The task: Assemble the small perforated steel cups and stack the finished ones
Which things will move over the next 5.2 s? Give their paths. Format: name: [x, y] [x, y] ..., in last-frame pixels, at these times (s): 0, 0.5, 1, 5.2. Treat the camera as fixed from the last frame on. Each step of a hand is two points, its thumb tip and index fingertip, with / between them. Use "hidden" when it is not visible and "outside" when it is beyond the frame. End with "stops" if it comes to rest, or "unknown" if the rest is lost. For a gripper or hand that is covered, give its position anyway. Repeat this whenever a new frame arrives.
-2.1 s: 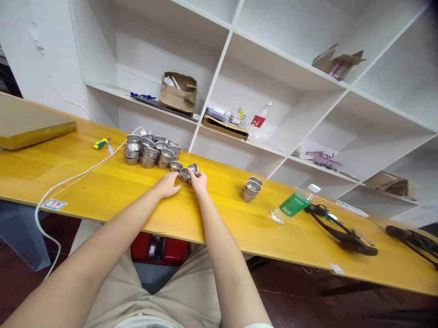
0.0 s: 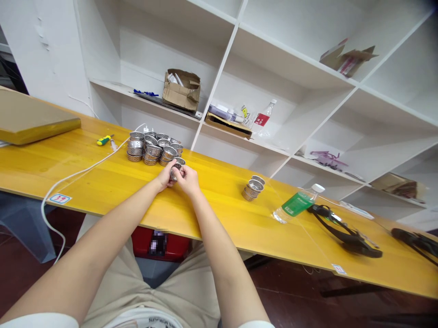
left hand: [177, 158]/[179, 174] [176, 164]/[179, 168] [174, 172]/[172, 175] [212, 169]/[212, 167]
right hand: [174, 169]/[182, 176] [204, 158]/[199, 167] [197, 168]/[194, 171] [202, 173]/[200, 177]

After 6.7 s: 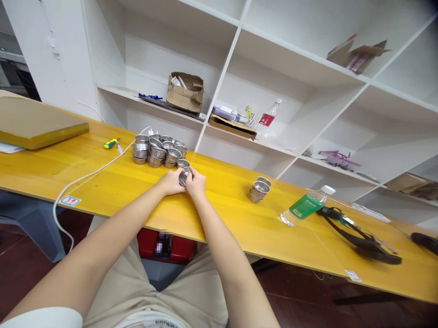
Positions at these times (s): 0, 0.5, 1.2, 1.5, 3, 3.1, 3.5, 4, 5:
small perforated steel cup: [183, 179] [182, 177] [182, 179] [183, 180] [207, 181] [208, 181] [212, 181] stops
left hand: [188, 188]/[186, 174] [188, 186]/[185, 173] [188, 186]/[185, 173] [188, 187]/[185, 174] [186, 184]/[190, 174] [187, 185]/[188, 177] [186, 187]/[183, 183] [186, 184]/[187, 176] [185, 185]/[189, 167]
right hand: [190, 172]/[186, 167] [188, 174]/[184, 169] [186, 176]/[180, 173] [186, 177]/[181, 173] [211, 181]/[212, 182] unknown

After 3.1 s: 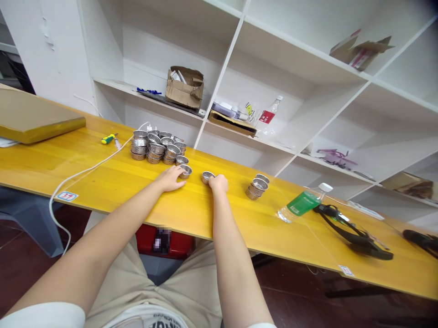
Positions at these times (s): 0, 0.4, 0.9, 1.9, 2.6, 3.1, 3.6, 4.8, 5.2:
small perforated steel cup: [207, 177] [211, 177] [211, 177] [211, 177] [211, 177] [211, 177] [211, 177] [209, 177] [189, 174]
left hand: [185, 181]/[187, 174] [184, 183]/[182, 180] [184, 180]/[186, 172] [183, 181]/[187, 163] [184, 182]/[190, 166] [186, 180]/[188, 163] [185, 180]/[182, 166] [187, 180]/[186, 171] [188, 179]/[191, 161]

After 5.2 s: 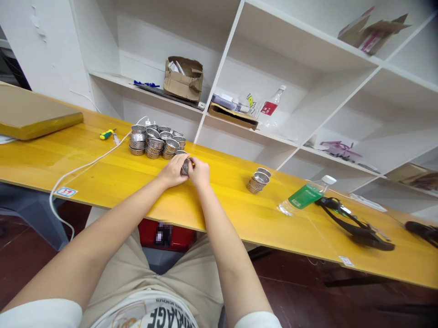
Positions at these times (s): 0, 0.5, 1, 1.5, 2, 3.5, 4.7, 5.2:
small perforated steel cup: [186, 167] [187, 164] [185, 153] [190, 158] [186, 166] [176, 165] stops
small perforated steel cup: [184, 168] [185, 167] [187, 164] [186, 166] [182, 171] [175, 169] stops
small perforated steel cup: [181, 152] [181, 152] [181, 152] [181, 152] [181, 152] [191, 165] stops
left hand: [188, 174]/[191, 155] [187, 171]/[193, 156] [191, 170]/[195, 160] [191, 174]/[186, 169] [185, 177]/[187, 160] [180, 171]/[180, 162] stops
right hand: [190, 161]/[187, 160] [188, 156]/[189, 167] [195, 153]/[200, 165] [210, 157]/[207, 164] [201, 167]/[198, 171] [191, 168]/[190, 167] stops

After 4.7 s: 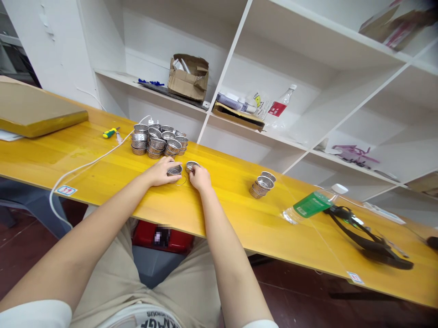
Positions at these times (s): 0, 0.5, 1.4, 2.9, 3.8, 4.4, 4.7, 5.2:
small perforated steel cup: [192, 168] [192, 167] [193, 164] [189, 162] [174, 154] [175, 161] [177, 163] [177, 165]
left hand: [179, 176]/[183, 165] [180, 173]/[183, 165] [180, 169]/[177, 159] [192, 167]/[195, 152] [183, 158]/[173, 149] [183, 166]/[181, 153] [182, 168]/[184, 156] [185, 165]/[186, 160]
right hand: [191, 171]/[190, 171] [191, 171]/[191, 170] [190, 170]/[191, 169] [193, 156]/[197, 168] [219, 152]/[213, 165] [215, 154]/[210, 165] stops

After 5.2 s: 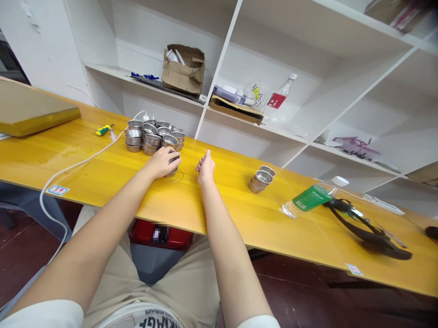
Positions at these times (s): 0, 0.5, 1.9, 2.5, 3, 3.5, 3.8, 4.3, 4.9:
left hand: [180, 161]/[182, 156] [171, 148]/[174, 146] [180, 168]/[180, 155] [179, 167]/[176, 147] [177, 167]/[168, 140] [165, 147]/[158, 149] [167, 147]/[153, 158] [191, 180]/[186, 183] [186, 175]/[189, 177]
right hand: [210, 148]/[206, 161] [209, 148]/[205, 161] [206, 149]/[202, 162] [199, 158]/[195, 162] [197, 170]/[195, 171] [212, 160]/[208, 165] [196, 168]/[203, 170] [196, 174]/[199, 173] [201, 175]/[203, 175]

